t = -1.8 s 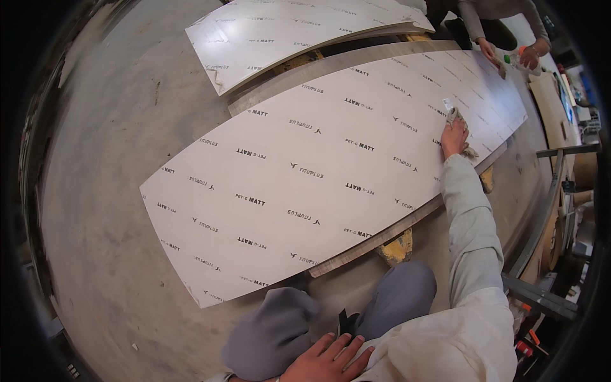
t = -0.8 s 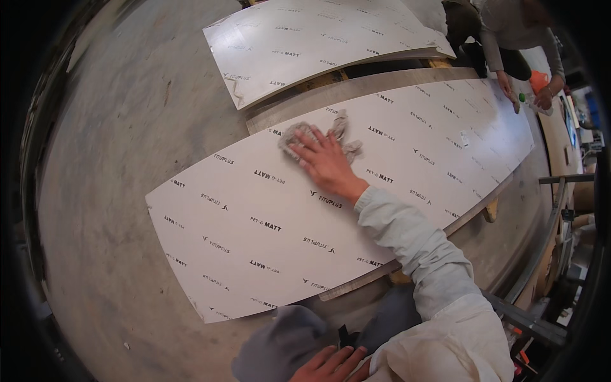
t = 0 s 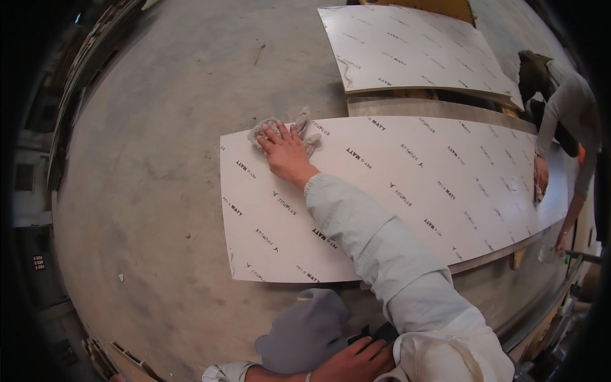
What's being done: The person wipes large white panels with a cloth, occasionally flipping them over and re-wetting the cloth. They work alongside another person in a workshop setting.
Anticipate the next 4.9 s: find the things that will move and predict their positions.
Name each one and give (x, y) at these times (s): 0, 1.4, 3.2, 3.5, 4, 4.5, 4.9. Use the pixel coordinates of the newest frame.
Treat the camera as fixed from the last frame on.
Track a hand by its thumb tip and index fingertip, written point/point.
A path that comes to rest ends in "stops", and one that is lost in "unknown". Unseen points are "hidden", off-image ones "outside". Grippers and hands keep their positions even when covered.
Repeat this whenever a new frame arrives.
grey wiping cloth: (284, 136) (237, 233) (459, 174) (372, 268) (380, 271) (505, 292) (462, 300)
left hand: (383, 377)/(391, 360) (381, 363)/(383, 351) outside/(403, 379) outside/(416, 374) (395, 380)/(420, 360) (388, 353)/(405, 334) (423, 364)/(450, 347)
right hand: (272, 151)/(265, 136) (242, 247)/(228, 248) (436, 179)/(439, 161) (379, 289)/(363, 286) (373, 287)/(364, 282) (505, 297)/(513, 287) (477, 304)/(475, 294)

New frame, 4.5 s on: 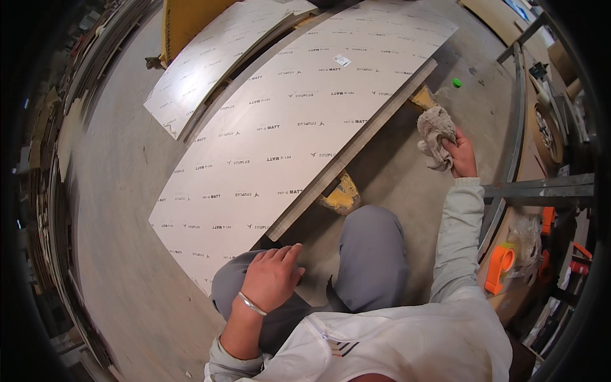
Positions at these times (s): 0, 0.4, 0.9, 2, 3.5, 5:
grey wiping cloth: (436, 137) (407, 181) (409, 160) (437, 171) (453, 206) (435, 176)
clear plastic bottle with green cap: (447, 94) (447, 94) (447, 94) (447, 94) (447, 94) (458, 127)
left hand: (300, 272)/(298, 245) (323, 263)/(333, 230) (404, 166)/(394, 151) (427, 155)/(420, 156) (435, 104)/(434, 91) (440, 129)/(453, 129)
right hand: (442, 141)/(440, 125) (428, 171)/(418, 166) (424, 175)/(418, 151) (445, 185)/(449, 161) (462, 208)/(458, 199) (439, 180)/(444, 169)

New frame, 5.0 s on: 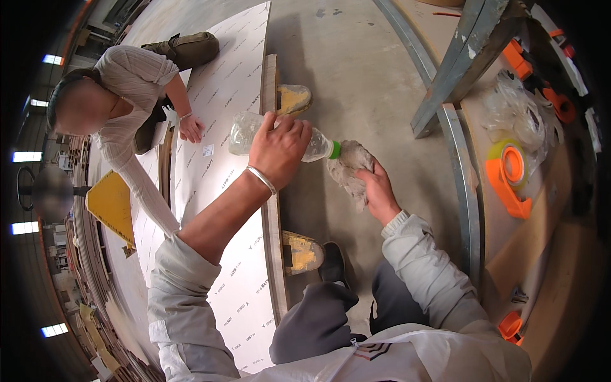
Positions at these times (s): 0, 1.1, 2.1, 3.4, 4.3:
grey wiping cloth: (350, 169) (408, 182) (274, 282) (286, 360) (212, 341)
clear plastic bottle with green cap: (282, 139) (350, 159) (341, 165) stops
left hand: (292, 143)/(303, 125) (364, 166)/(342, 146) outside/(250, 380) outside outside
right hand: (356, 170)/(354, 151) (421, 179)/(412, 168) (284, 289)/(279, 293) (299, 369)/(295, 370) (215, 345)/(213, 349)

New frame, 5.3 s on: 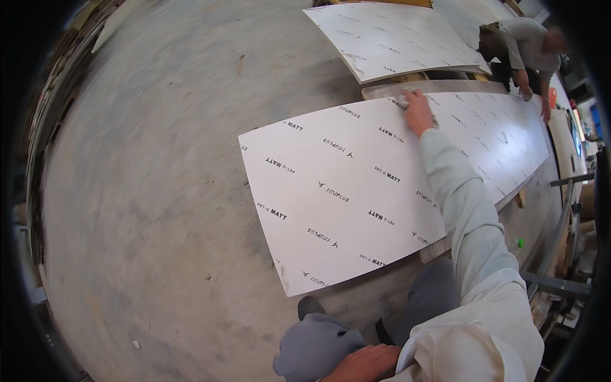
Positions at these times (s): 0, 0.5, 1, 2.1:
grey wiping cloth: (412, 105) (337, 236) (398, 233) (513, 184)
left hand: (399, 366)/(414, 347) (403, 353)/(418, 330) (417, 328)/(429, 306) (427, 328)/(436, 309)
right hand: (407, 103)/(398, 89) (335, 257)/(317, 254) (397, 251)/(381, 243) (512, 188)/(514, 177)

